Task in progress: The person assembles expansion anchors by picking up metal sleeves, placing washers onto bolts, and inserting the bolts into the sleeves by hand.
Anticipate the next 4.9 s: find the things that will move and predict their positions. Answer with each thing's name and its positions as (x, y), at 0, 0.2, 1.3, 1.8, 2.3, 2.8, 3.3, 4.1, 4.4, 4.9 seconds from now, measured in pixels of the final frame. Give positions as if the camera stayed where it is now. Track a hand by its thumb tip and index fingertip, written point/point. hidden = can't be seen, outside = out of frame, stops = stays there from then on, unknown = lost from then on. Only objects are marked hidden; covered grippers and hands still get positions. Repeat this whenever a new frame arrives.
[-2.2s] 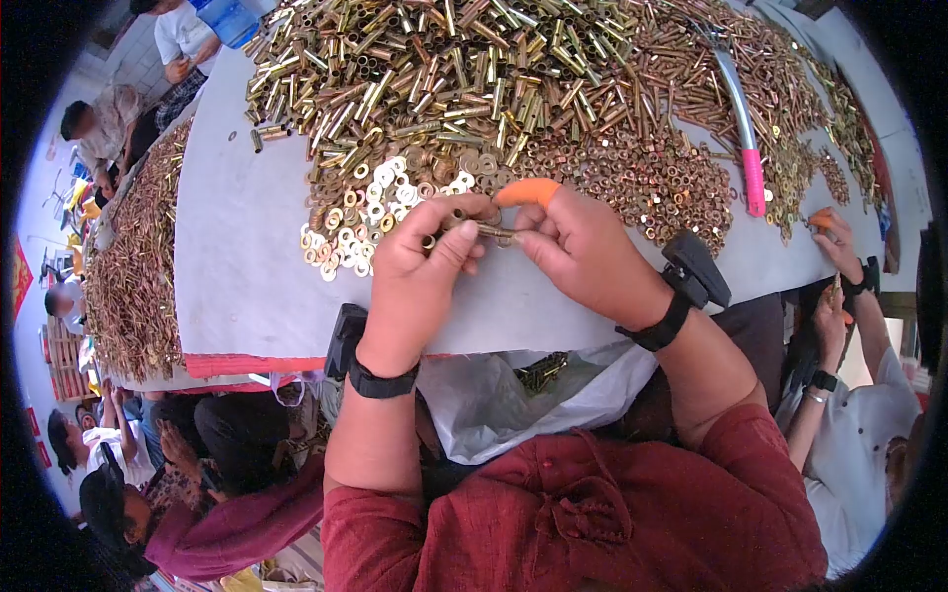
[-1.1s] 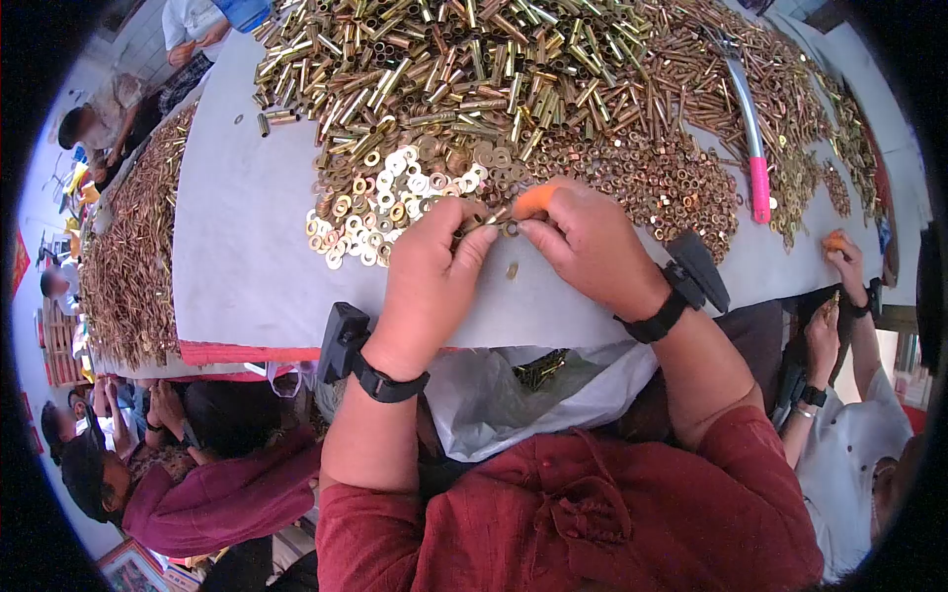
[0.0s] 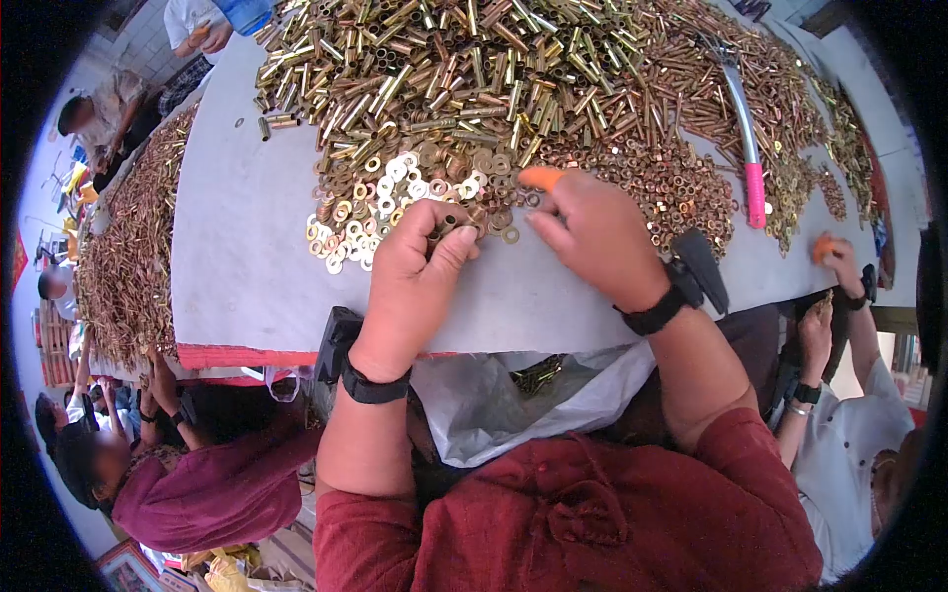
brass anchor sleeve: (471, 222) (470, 222) (486, 246) (492, 251) (488, 245) (490, 246) (500, 248) (496, 236) stops
threaded anchor bolt: (483, 218) (482, 219) hidden hidden hidden hidden hidden hidden (515, 222) (508, 223)
small hex nut: hidden (537, 212) (511, 241) (517, 244) (514, 241) hidden hidden hidden (523, 217) hidden
brass anchor sleeve: (449, 223) (448, 225) hidden hidden hidden hidden hidden hidden (483, 229) (476, 230)
left hand: (470, 234)/(467, 231) (468, 235)/(464, 235) (487, 260)/(477, 253) (498, 265)/(492, 254) (493, 260)/(489, 253) (499, 265)/(495, 257) (500, 258)/(497, 246) (501, 253)/(495, 243) (498, 242)/(492, 234) (491, 241)/(487, 232)
right hand: (534, 221)/(543, 200) (533, 225)/(540, 206) (524, 247)/(519, 224) (526, 254)/(525, 227) (519, 259)/(518, 227) (518, 250)/(531, 229) (520, 254)/(527, 229) (519, 238)/(527, 226) (531, 223)/(519, 208) (534, 230)/(532, 212)

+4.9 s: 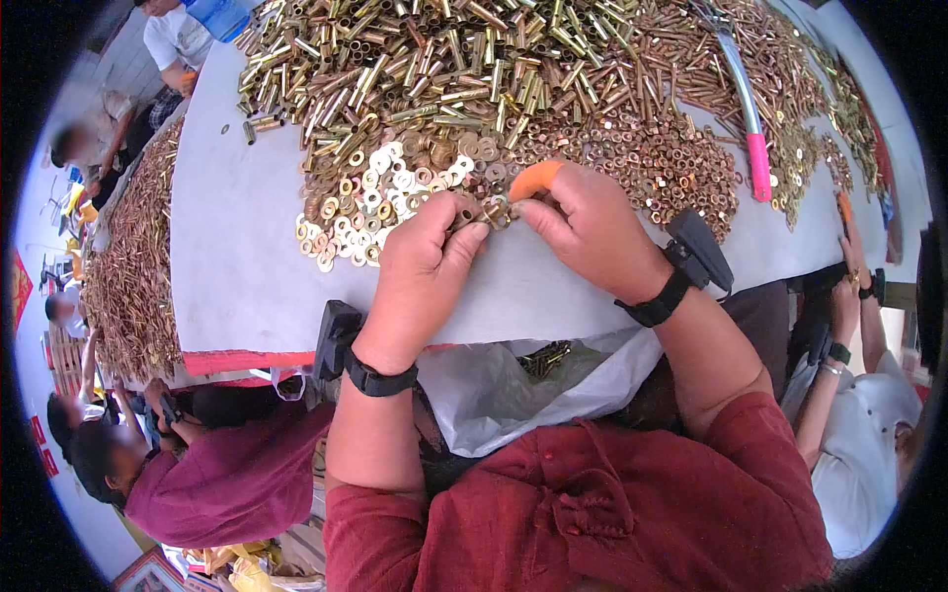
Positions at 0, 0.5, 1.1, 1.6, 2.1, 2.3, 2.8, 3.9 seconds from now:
brass anchor sleeve: (481, 216) (480, 216) (483, 224) (485, 224) (482, 215) (482, 213) (532, 292) hidden
threaded anchor bolt: (496, 209) (492, 212) (497, 221) hidden hidden hidden (547, 296) hidden
small hex nut: hidden hidden (506, 217) (500, 219) (497, 215) (497, 210) (550, 296) hidden
brass anchor sleeve: (464, 218) (463, 216) hidden hidden (466, 215) (464, 216) (507, 266) (458, 218)
left hand: (479, 228)/(475, 219) (480, 228)/(472, 223) (488, 240)/(476, 230) (488, 240)/(480, 234) (480, 226)/(477, 222) (482, 225)/(476, 221) (517, 278)/(521, 261) (481, 229)/(479, 210)
right hand: (525, 213)/(522, 195) (520, 230)/(517, 206) (519, 225)/(506, 204) (500, 221)/(514, 207) (521, 193)/(511, 211) (521, 194)/(508, 206) (643, 104)/(649, 81) (558, 153)/(534, 135)

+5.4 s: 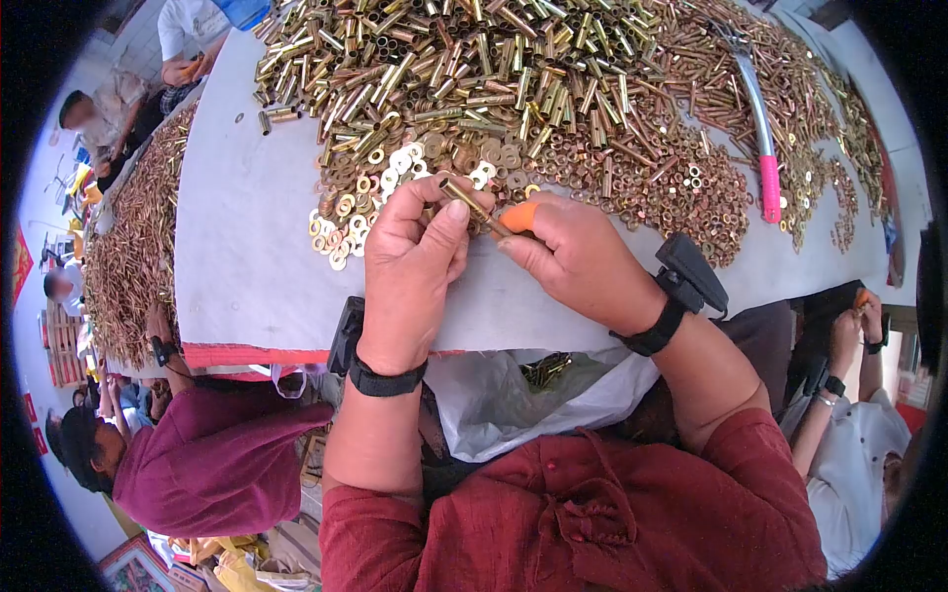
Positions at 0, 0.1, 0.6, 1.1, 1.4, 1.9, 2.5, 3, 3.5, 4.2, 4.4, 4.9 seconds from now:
brass anchor sleeve: (464, 200) (464, 199) (465, 204) (458, 196) (478, 213) (481, 214) (496, 228) (472, 210) (477, 211) (486, 224) (492, 228) (498, 236)
threaded anchor bolt: (496, 226) (497, 226) (495, 240) (489, 218) (486, 205) (488, 206) (510, 222) (482, 197) (484, 202) (502, 216) stops
small metal washer: hidden hidden hidden (524, 229) (530, 240) (524, 231) (516, 219) (478, 203) (483, 207) (495, 219) hidden hidden
left hand: (457, 200)/(464, 191) (456, 199)/(463, 191) (459, 202)/(464, 199) (455, 205)/(459, 206) (475, 225)/(477, 223) (481, 225)/(482, 225) (500, 241)/(494, 229) (471, 224)/(470, 220) (477, 229)/(474, 225) (490, 237)/(479, 232) (493, 244)/(483, 237) (502, 253)/(491, 245)
right hand: (505, 249)/(515, 229) (507, 251)/(511, 231) (499, 246)/(497, 182) (527, 241)/(530, 224) (544, 235)/(547, 223) (542, 249)/(546, 230) (522, 215)/(514, 195) (569, 182)/(561, 157) (530, 213)/(531, 194) (536, 217)/(533, 197) (530, 228)/(514, 207) (514, 232)/(527, 215)

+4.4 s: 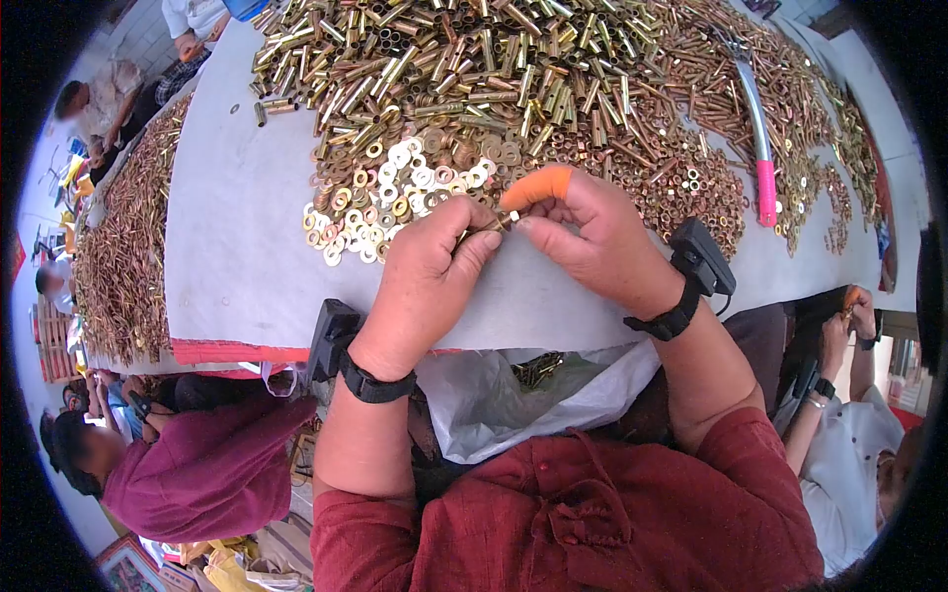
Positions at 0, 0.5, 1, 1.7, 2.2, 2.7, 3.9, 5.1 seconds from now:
brass anchor sleeve: (492, 225) (498, 233) (493, 223) (495, 215) (544, 325) hidden hidden hidden
threaded anchor bolt: (505, 219) (506, 218) (506, 217) (541, 283) (565, 333) hidden hidden hidden
small hex nut: (514, 216) (512, 215) (511, 214) (505, 215) (571, 333) hidden hidden hidden
brass anchor sleeve: hidden hidden hidden hidden hidden (451, 205) (454, 195) (478, 207)
left hand: (493, 242)/(483, 234) (502, 251)/(491, 242) (494, 240)/(483, 240) (492, 230)/(486, 230) (521, 262)/(537, 234) (444, 206)/(451, 165) (456, 206)/(463, 204) (483, 225)/(483, 220)
right hand: (530, 226)/(515, 205) (515, 229)/(528, 213) (532, 191)/(524, 197) (536, 208)/(521, 207) (643, 156)/(642, 134) (532, 243)/(516, 216) (530, 241)/(536, 210) (542, 212)/(536, 177)

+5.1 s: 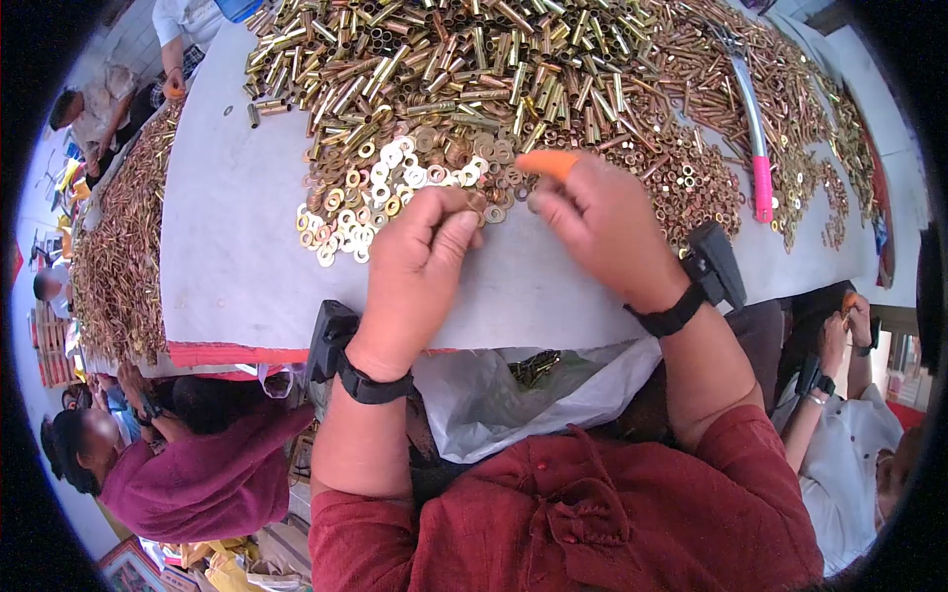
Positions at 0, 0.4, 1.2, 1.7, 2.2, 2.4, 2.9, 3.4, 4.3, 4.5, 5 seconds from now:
brass anchor sleeve: (470, 206) (450, 195) (491, 237) (494, 239) (492, 219) (488, 216) (486, 216) (559, 361) hidden hidden hidden
left hand: (475, 224)/(475, 219) (457, 217)/(456, 211) (491, 251)/(483, 242) (495, 256)/(489, 245) (486, 237)/(480, 238) (485, 236)/(479, 236) (484, 231)/(480, 231) (557, 336)/(557, 307) (481, 112)/(469, 97) (429, 115)/(410, 107) (317, 142)/(304, 142)
right hand: (534, 210)/(529, 175) (547, 218)/(549, 198) (517, 238)/(520, 216) (518, 240)/(520, 217) (528, 199)/(520, 206) (532, 195)/(513, 206) (528, 204)/(514, 219) (545, 228)/(540, 221) (542, 261)/(546, 251) (546, 259)/(546, 250) (540, 254)/(539, 243)

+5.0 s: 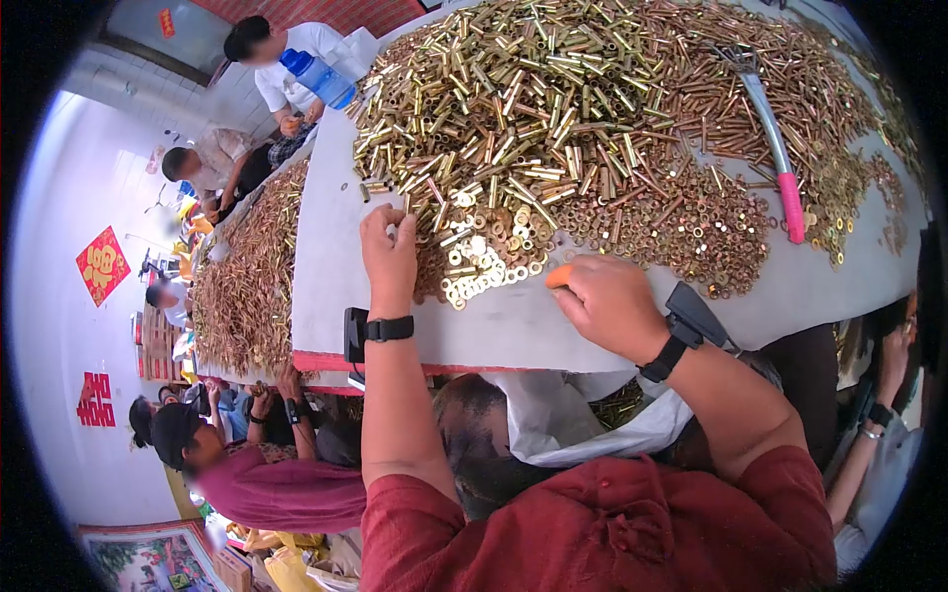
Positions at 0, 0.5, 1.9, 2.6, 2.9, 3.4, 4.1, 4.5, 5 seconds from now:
bunch of brass sleeves: (394, 225) (474, 304) (382, 216) (368, 235) (366, 253) (400, 224) (494, 278) (518, 296) (456, 298)
left hand: (408, 219)/(400, 219) (475, 314)/(462, 296) (394, 217)/(384, 222) (376, 242)/(365, 243) (374, 256)/(362, 259) (410, 222)/(389, 239) (498, 251)/(519, 253) (549, 301)/(555, 279) (465, 307)/(453, 295)
right hand: (559, 295)/(559, 287) (557, 294)/(559, 286) (555, 292)/(554, 281) (554, 290)/(552, 279) (556, 290)/(552, 278) (556, 288)/(552, 278) (545, 295)/(545, 229) (535, 332)/(510, 278) (568, 233)/(559, 187)

